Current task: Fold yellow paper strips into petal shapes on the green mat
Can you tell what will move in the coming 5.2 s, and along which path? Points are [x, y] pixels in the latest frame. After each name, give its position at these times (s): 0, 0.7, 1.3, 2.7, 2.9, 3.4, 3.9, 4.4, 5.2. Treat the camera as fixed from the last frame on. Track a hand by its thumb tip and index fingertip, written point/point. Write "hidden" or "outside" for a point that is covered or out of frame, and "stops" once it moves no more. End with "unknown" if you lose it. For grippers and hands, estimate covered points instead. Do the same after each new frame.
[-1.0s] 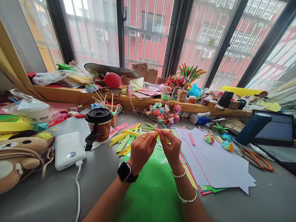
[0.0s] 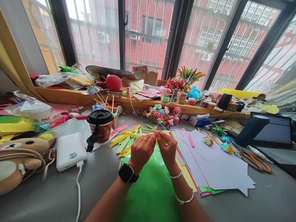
yellow paper piece: [156, 139] [149, 155] [147, 154] [147, 150] [146, 151] [146, 150] [145, 151] [146, 149] [145, 146]
left hand: [155, 139]/[156, 136] [151, 139]/[151, 141] [151, 140]/[150, 143] [150, 139]/[150, 139] stops
right hand: [158, 135]/[154, 132] [156, 138]/[155, 140] stops

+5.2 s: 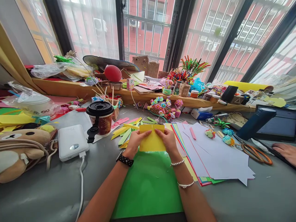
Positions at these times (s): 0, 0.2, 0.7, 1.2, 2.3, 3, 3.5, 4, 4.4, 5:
yellow paper piece: [146, 138] [147, 135] [147, 134] [147, 132] [147, 131] [146, 129] [146, 129] [147, 128] [146, 127] [146, 126]

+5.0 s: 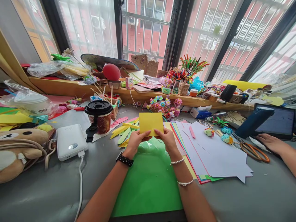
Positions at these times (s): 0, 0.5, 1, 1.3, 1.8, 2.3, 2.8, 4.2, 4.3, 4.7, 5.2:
yellow paper piece: [145, 125] [146, 124] [144, 122] [146, 123] [142, 121] [152, 128] [152, 134] [154, 139] stops
yellow paper piece: hidden hidden [159, 121] [158, 120] [166, 119] [154, 128] stops
left hand: [152, 131]/[151, 130] [152, 132]/[151, 131] [153, 131]/[151, 131] [153, 131]/[152, 133] [149, 129]/[148, 131] [154, 138]/[153, 143] [150, 133]/[150, 133] [155, 141]/[156, 139] [156, 141]/[156, 140] [156, 139]/[156, 140] [156, 138]/[156, 140]
right hand: [155, 130]/[155, 130] [156, 129]/[156, 129] [156, 129]/[156, 131] [156, 129]/[156, 130] [162, 126]/[163, 128] [160, 127]/[158, 127] [157, 131]/[155, 132] [155, 130]/[154, 133] stops

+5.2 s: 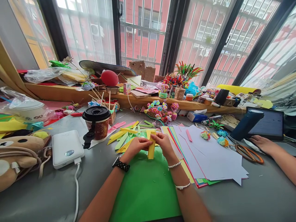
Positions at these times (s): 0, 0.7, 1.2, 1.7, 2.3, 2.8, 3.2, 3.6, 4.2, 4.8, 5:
yellow paper piece: [152, 146] [152, 147] [152, 147] [147, 138] [148, 139] [146, 137] [147, 138] [148, 139] [151, 142] stops
left hand: [154, 143]/[154, 145] [153, 144]/[153, 149] [153, 144]/[154, 149] [148, 136]/[150, 137] [148, 138]/[147, 138] [146, 135]/[145, 135] [148, 137]/[147, 138] stops
right hand: [152, 135]/[152, 139] [151, 136]/[152, 141] [153, 133]/[153, 139] [149, 138]/[148, 139] [147, 139]/[149, 142] [146, 141]/[147, 143] [148, 139]/[148, 143] [149, 139]/[150, 142] stops

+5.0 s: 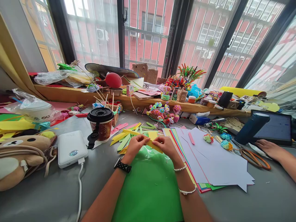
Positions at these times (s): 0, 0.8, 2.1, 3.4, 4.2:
yellow paper piece: [153, 145] [152, 141] [154, 142] [154, 141] [147, 138]
left hand: [151, 139]/[150, 141] [149, 142]/[150, 142] [150, 141]/[150, 145] [151, 141]/[151, 141] [143, 137]/[144, 138]
right hand: [152, 142]/[152, 145] [154, 140]/[153, 141] [156, 138]/[157, 140] [157, 138]/[156, 139] [163, 134]/[161, 132]

